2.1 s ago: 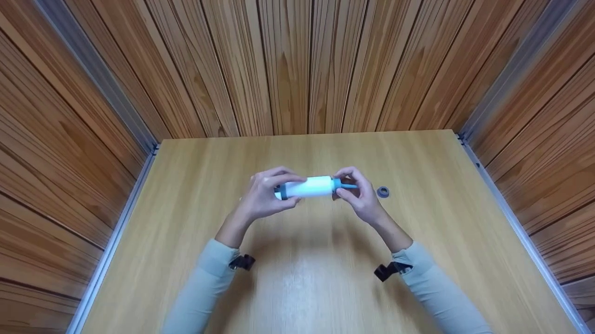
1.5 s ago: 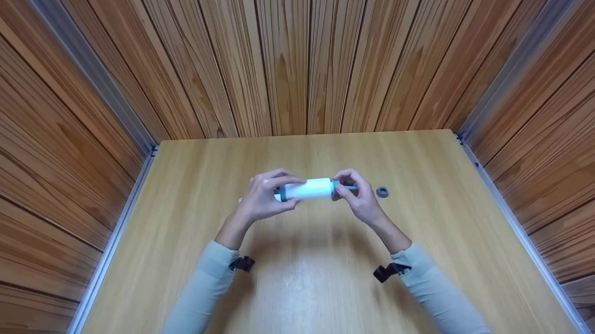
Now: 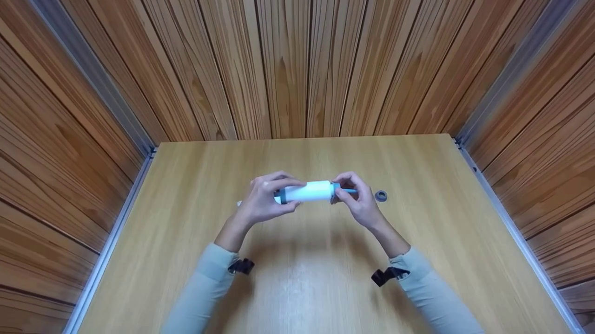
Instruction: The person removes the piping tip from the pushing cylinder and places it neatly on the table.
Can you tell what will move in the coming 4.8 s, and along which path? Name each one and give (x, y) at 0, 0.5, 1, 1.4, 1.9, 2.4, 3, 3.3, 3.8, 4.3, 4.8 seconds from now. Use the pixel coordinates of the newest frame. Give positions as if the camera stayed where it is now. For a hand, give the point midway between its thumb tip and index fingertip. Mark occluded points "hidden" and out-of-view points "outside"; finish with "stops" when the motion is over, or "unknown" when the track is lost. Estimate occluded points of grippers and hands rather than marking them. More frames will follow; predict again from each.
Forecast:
white piping cylinder with teal collar: (302, 192) (303, 192) (303, 192) (303, 193) (302, 193) (301, 192) (296, 193) (289, 194) (283, 196) (276, 201) (275, 212)
left hand: (307, 194) (308, 194) (307, 194) (307, 194) (306, 194) (306, 193) (300, 195) (293, 195) (288, 197) (281, 203) (280, 214)

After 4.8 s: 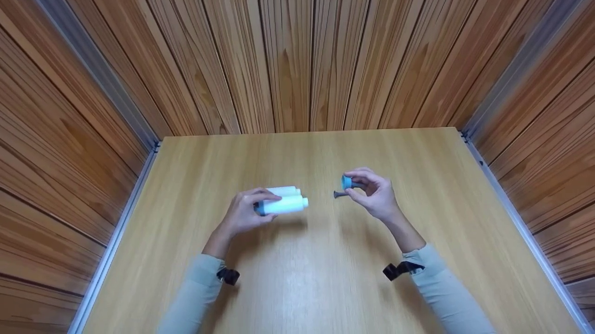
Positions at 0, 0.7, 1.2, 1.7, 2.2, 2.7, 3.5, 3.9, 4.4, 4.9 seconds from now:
white piping cylinder with teal collar: (278, 206) (277, 221) (277, 225) (277, 225) (277, 226) (278, 226) (280, 235) stops
teal piping tip: (357, 185) (356, 186) (357, 187) (357, 187) (357, 185) (357, 189) (357, 191) (355, 192) (347, 191) (341, 191)
teal screw ring: (347, 182) (346, 184) (346, 184) (346, 184) (347, 182) (347, 186) (347, 188) (346, 188) (338, 189) (331, 189)
left hand: (283, 207) (282, 222) (281, 226) (281, 226) (281, 226) (279, 221) (284, 205) (290, 199) (298, 194) (313, 190)
right hand: (351, 185) (350, 186) (350, 186) (350, 186) (351, 185) (351, 189) (351, 191) (350, 190) (343, 191) (336, 191)

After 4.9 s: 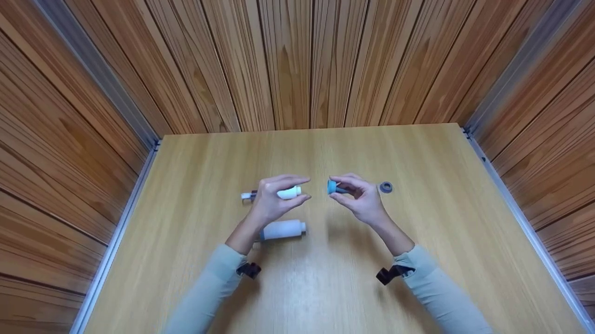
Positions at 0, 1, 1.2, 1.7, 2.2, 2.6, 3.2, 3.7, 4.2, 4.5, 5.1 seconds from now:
teal piping tip: (341, 189) (335, 191) (336, 190) (334, 189) (329, 186) (329, 187) (329, 188) (325, 189) (324, 189) (325, 186) (329, 188)
teal screw ring: (332, 187) (327, 189) (327, 189) (325, 186) (320, 184) (320, 185) (321, 187) (323, 188) (323, 188) (321, 185) (327, 187)
left hand: (313, 188) (328, 190) (329, 190) (327, 188) (321, 185) (321, 187) (322, 189) (323, 189) (324, 189) (323, 187) (328, 189)

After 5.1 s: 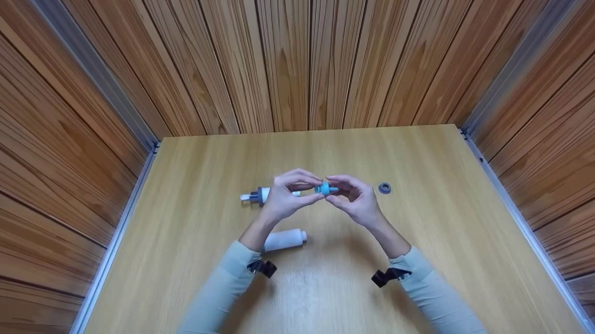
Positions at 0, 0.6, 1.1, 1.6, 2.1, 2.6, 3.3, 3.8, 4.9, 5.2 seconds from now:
teal piping tip: (327, 189) (326, 190) (322, 190) (321, 190) (321, 190) (332, 190) (351, 189) (354, 198) (351, 220) (350, 225)
teal screw ring: (325, 188) (326, 189) (328, 186) (330, 186) (350, 179) (363, 178) (388, 178) (393, 188) (395, 209) (394, 214)
left hand: (326, 190) (325, 190) (321, 192) (321, 192) (320, 193) (330, 193) (349, 192) (353, 198) (351, 222) (351, 226)
right hand: (333, 190) (333, 191) (334, 188) (336, 188) (354, 182) (368, 180) (394, 180) (400, 190) (400, 210) (399, 215)

